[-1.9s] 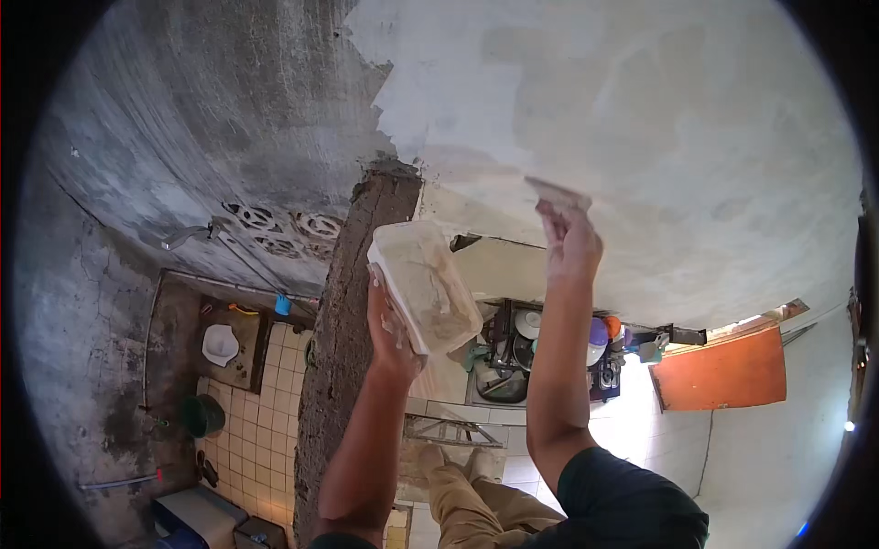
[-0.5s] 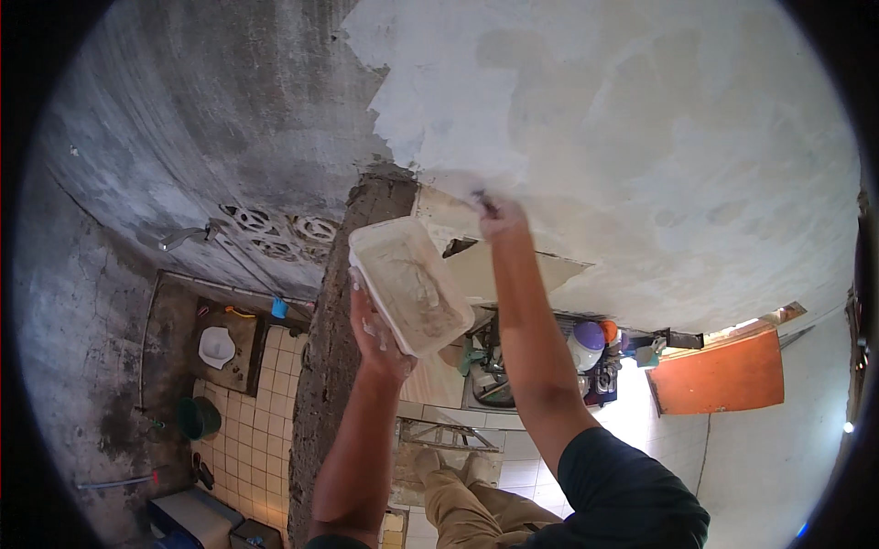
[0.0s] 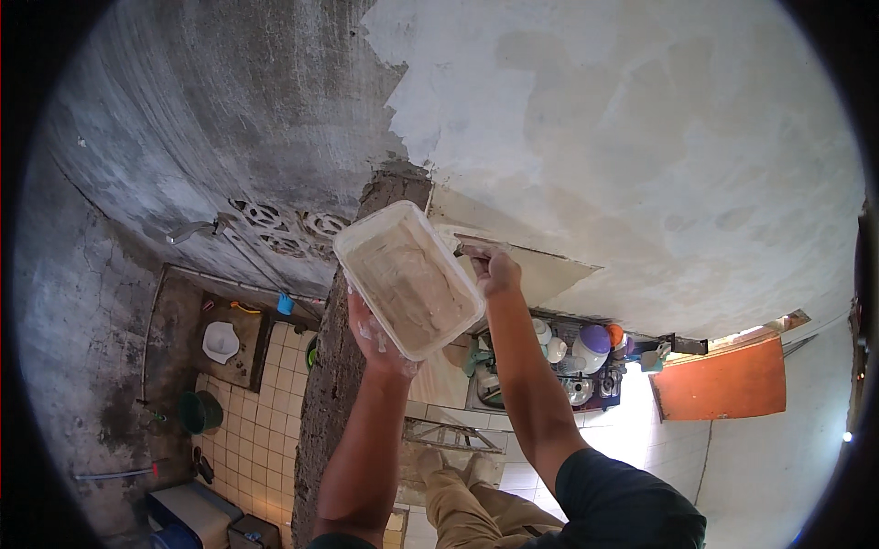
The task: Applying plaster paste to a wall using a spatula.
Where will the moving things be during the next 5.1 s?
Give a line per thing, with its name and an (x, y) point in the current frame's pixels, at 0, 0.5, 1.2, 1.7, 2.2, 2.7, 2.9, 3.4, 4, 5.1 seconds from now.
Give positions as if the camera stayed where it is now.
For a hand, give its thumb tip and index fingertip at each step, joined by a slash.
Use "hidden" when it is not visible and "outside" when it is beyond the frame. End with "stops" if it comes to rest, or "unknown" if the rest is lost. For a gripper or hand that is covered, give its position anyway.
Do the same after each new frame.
white rectangular plastic plaster tub: (409, 280) (397, 278) (413, 276) (433, 283) (429, 284) (368, 281) (381, 279) (384, 282) (380, 284) (376, 280)
red plaster-covered spatula: (474, 250) (503, 190) (544, 221) (500, 283) (477, 306) (483, 254) (466, 240) (457, 206) (448, 247) (461, 202)
left hand: (354, 282)/(389, 251) (346, 285)/(379, 254) (356, 275)/(391, 252) (376, 274)/(410, 250) (382, 271)/(419, 250) (322, 299)/(353, 259) (326, 299)/(359, 258) (337, 293)/(375, 261) (333, 298)/(366, 266) (325, 295)/(357, 259)
right hand: (485, 248)/(480, 244) (512, 205)/(504, 195) (570, 242)/(569, 221) (526, 292)/(515, 286) (505, 306)/(492, 294) (505, 272)/(498, 268) (478, 247)/(473, 244) (474, 205)/(468, 198) (447, 251)/(448, 242) (473, 209)/(462, 200)

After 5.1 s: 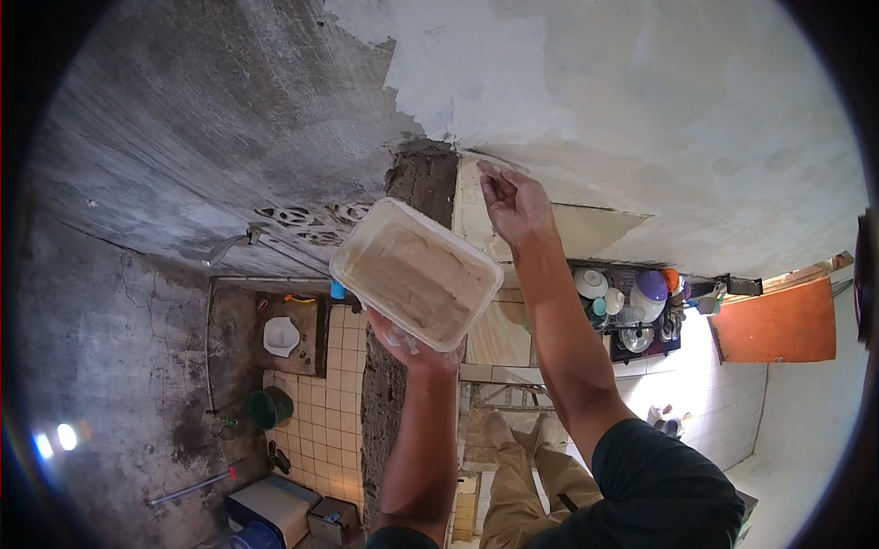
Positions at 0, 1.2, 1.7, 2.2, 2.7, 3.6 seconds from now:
red plaster-covered spatula: (494, 169) (504, 198) (506, 170) (531, 204) (557, 199) (581, 225)
right hand: (508, 175)/(495, 166) (509, 216)/(503, 208) (508, 169)/(505, 164) (532, 209)/(529, 205) (565, 199)/(555, 200) (577, 221)/(573, 218)

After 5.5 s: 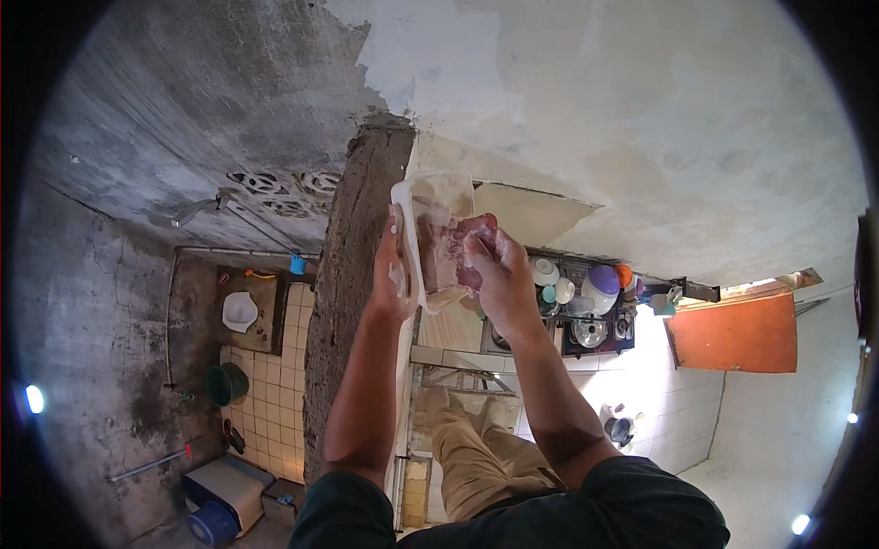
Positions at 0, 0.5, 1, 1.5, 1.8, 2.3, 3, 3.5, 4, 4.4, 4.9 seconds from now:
red plaster-covered spatula: (456, 253) (511, 212) (542, 143) (526, 186) (520, 122) (546, 222) (565, 211) (560, 194) (525, 211) (534, 170) (510, 199)
left hand: (392, 215)/(428, 201) (385, 220)/(416, 204) (387, 217)/(415, 199) (384, 215)/(414, 199) (377, 214)/(408, 200) (373, 218)/(402, 204) stops
right hand: (474, 239)/(469, 237) (534, 232)/(525, 224) (558, 141)/(552, 137) (526, 179)/(523, 178) (520, 113)/(518, 114) (547, 215)/(546, 213) (568, 213)/(567, 207) (564, 189)/(561, 185) (524, 209)/(521, 206) (549, 166)/(543, 165) (517, 195)/(513, 196)

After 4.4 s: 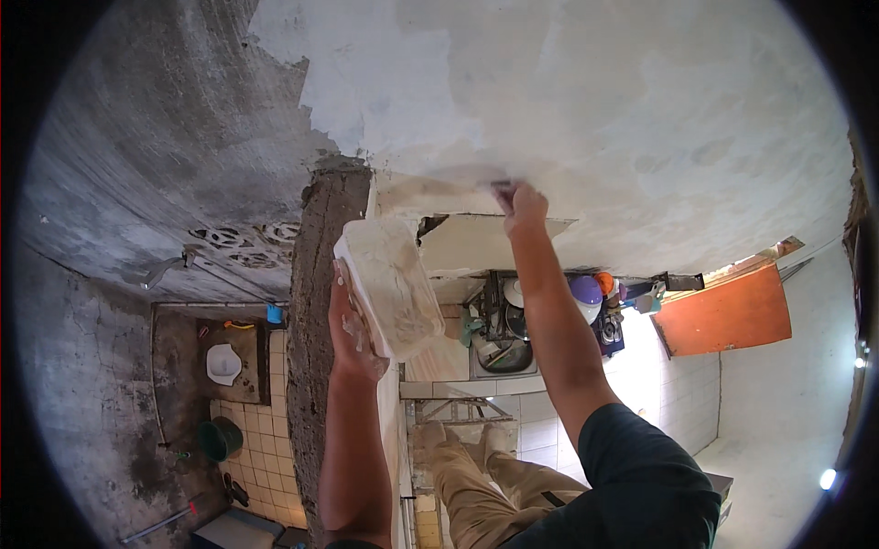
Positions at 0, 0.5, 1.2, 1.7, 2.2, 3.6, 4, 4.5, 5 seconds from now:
white rectangular plastic plaster tub: (390, 288) (395, 286) (384, 284) (392, 284) (390, 284) (375, 285) (387, 281) (388, 276) (377, 275)
red plaster-covered spatula: (504, 191) (483, 224) (472, 162) (469, 218) (466, 160) (476, 151) (526, 229) (471, 200) (550, 214)
left hand: (341, 269)/(371, 249) (340, 272)/(369, 251) (336, 275)/(364, 248) (343, 272)/(370, 251) (341, 270)/(370, 248) (323, 280)/(354, 250) (331, 274)/(362, 245) (327, 274)/(359, 244) (314, 284)/(347, 250)
right hand: (519, 184)/(513, 184) (490, 219)/(486, 220) (480, 155)/(471, 158) (470, 219)/(466, 217) (467, 162)/(463, 162) (476, 158)/(472, 153) (517, 229)/(512, 228) (483, 188)/(479, 187) (539, 216)/(539, 209)

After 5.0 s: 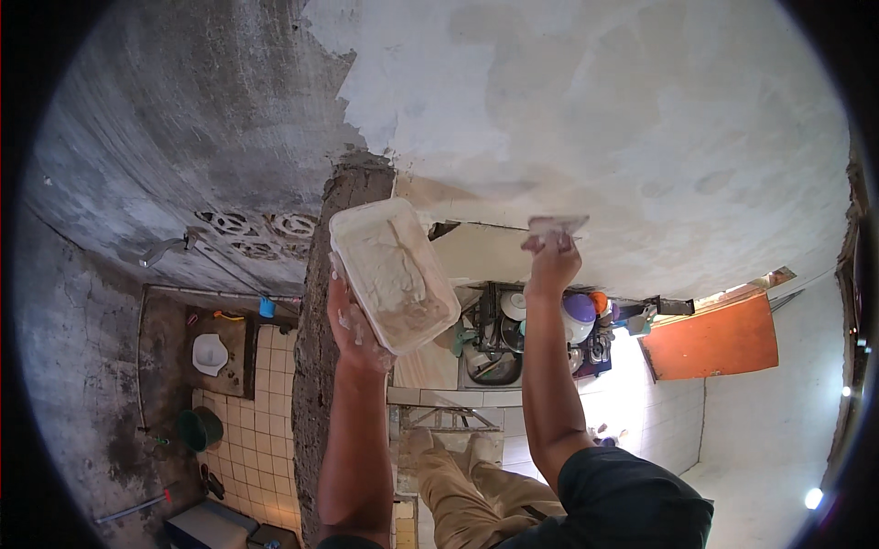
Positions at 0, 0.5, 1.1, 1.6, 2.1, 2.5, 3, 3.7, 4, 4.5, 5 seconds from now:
white rectangular plastic plaster tub: (393, 274) (392, 275) (375, 279) (384, 275) (384, 277) (384, 276) (382, 276) (374, 277) (359, 280) (370, 277) (375, 272)
red plaster-covered spatula: (555, 231) (484, 183) (518, 205) (513, 252) (414, 237) (581, 242) (438, 246) (497, 215) (404, 230) (451, 208) (492, 246)
left hand: (330, 278)/(363, 248) (334, 279)/(367, 247) (316, 284)/(348, 249) (328, 284)/(356, 247) (324, 281)/(359, 247) (342, 283)/(363, 245) (404, 313)/(364, 280) (394, 310)/(359, 285) (369, 315)/(338, 283) (362, 309)/(333, 271) (323, 298)/(347, 247)
right hand: (545, 231)/(545, 225) (471, 207)/(484, 178) (504, 219)/(523, 197) (499, 263)/(514, 241) (417, 256)/(420, 227) (572, 249)/(582, 240) (439, 268)/(444, 241) (482, 229)/(489, 213) (420, 255)/(418, 220) (444, 222)/(448, 194) (497, 263)/(500, 249)

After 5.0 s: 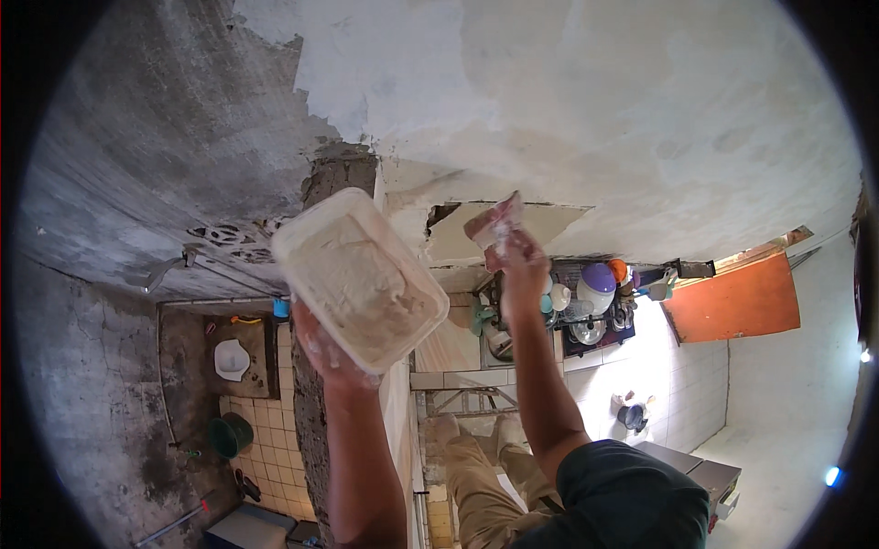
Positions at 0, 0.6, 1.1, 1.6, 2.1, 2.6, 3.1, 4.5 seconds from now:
white rectangular plastic plaster tub: (360, 280) (403, 287) (387, 284) (392, 282) (425, 287) (427, 287) (369, 275) (349, 270)
red plaster-covered spatula: (497, 228) (474, 275) (479, 292) (502, 278) (438, 300) (509, 207) (469, 2) (465, 173)
left hand: (305, 318)/(329, 255) (347, 304)/(363, 253) (332, 296)/(356, 251) (333, 281)/(361, 248) (379, 270)/(419, 253) (363, 289)/(398, 254) (316, 291)/(344, 250) (302, 296)/(321, 259)
right hand: (505, 247)/(507, 230) (488, 300)/(483, 280) (498, 306)/(478, 285) (539, 271)/(530, 263) (447, 280)/(442, 281) (543, 194)/(528, 189) (483, 44)/outside (458, 192)/(443, 163)

